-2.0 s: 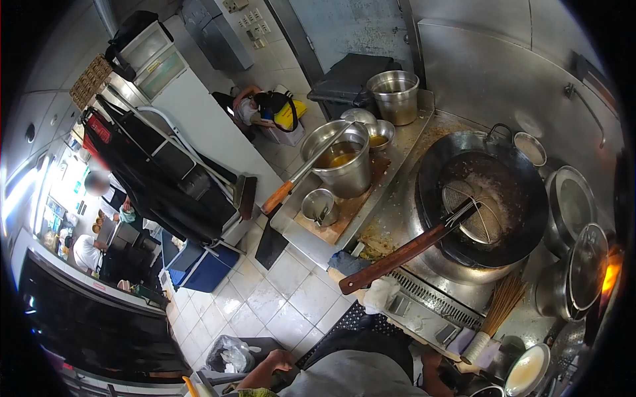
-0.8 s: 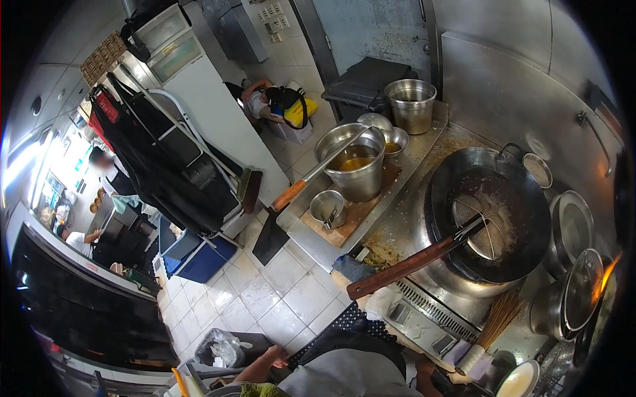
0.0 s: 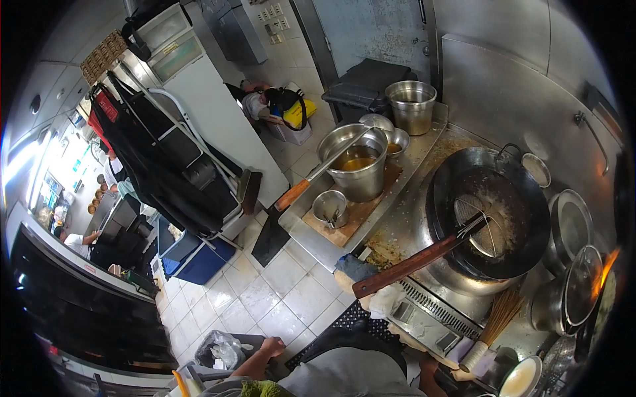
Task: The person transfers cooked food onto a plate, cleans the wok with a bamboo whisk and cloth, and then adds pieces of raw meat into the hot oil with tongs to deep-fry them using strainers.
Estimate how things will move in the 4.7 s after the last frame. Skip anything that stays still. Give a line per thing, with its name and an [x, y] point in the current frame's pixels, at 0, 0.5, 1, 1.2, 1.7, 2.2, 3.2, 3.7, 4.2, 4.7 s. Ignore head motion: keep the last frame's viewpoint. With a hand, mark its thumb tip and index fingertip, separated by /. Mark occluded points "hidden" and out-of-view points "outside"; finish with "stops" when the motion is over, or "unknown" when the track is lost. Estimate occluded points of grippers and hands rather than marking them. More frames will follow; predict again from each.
left hand: [284, 345]/[281, 346] [291, 350]/[288, 350] [301, 315]/[306, 314] [318, 286]/[323, 288] [332, 288]/[326, 289] [324, 284]/[330, 283] [329, 283]/[328, 282] [339, 274]/[335, 275] [332, 274]/[324, 278] [331, 278]/[324, 281]
right hand: [422, 355]/[428, 349] [422, 355]/[430, 349] [405, 388]/[413, 385] [401, 394]/[409, 391] [399, 386]/[408, 383] [406, 378]/[413, 374] [406, 382]/[410, 381] [410, 378]/[415, 375] stops

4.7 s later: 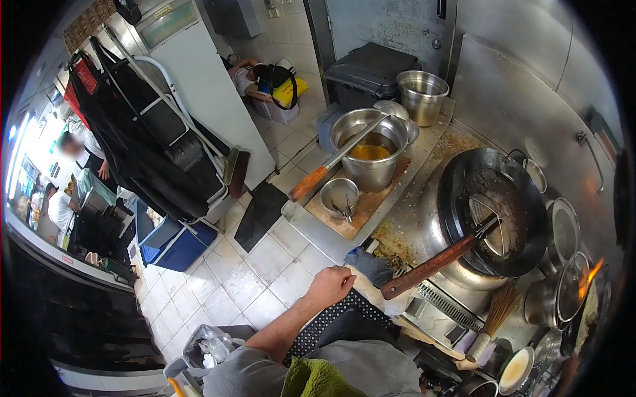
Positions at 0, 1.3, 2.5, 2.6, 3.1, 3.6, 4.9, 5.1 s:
wooden-handled skimmer: [476, 236] [477, 235] [479, 228] [480, 227] [479, 238] [472, 225] [487, 222] [491, 234]
wire-handled mesh strainer: [572, 287] [572, 287] [535, 194] [541, 200] [555, 209] [531, 215] [530, 195] [532, 194]
batch of meat pieces: hidden hidden [515, 241] [516, 240] [520, 235] [502, 224] [505, 212] [509, 217]
left hand: [354, 278]/[345, 281] [429, 292]/[443, 270] [473, 258]/[479, 258] [473, 257]/[478, 259] [472, 263]/[475, 267] [466, 267]/[469, 264] [496, 266]/[493, 268] [499, 267]/[498, 269]
right hand: [415, 367]/[419, 363] [558, 374]/[565, 364] [530, 319]/[543, 302] [532, 331]/[545, 313] [529, 331]/[543, 314] [522, 338]/[535, 321] [525, 310]/[536, 293] [524, 316]/[537, 299]

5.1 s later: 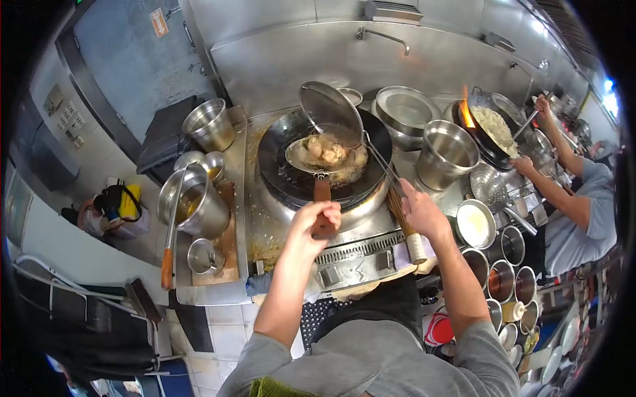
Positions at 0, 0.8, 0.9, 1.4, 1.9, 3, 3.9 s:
wooden-handled skimmer: [322, 177] [321, 193] [316, 191] [283, 192] [265, 179] [268, 181] [304, 187]
wire-handled mesh strainer: [333, 115] [327, 126] [323, 129] [321, 137] [338, 120] [335, 128] [455, 131]
batch of meat pieces: [324, 151] [317, 163] [320, 165] [309, 165] [323, 166] stops
left hand: [329, 198]/[331, 199] [323, 223]/[326, 223] [319, 225]/[323, 226] [293, 233]/[291, 231] [293, 223]/[285, 209] [279, 232]/[276, 220] [271, 255]/[276, 223]
right hand: [406, 200]/[403, 178] [422, 206]/[414, 180] [424, 211]/[417, 185] [410, 214]/[405, 191] [395, 206]/[396, 186] [409, 215]/[405, 194] [483, 208]/[479, 199]

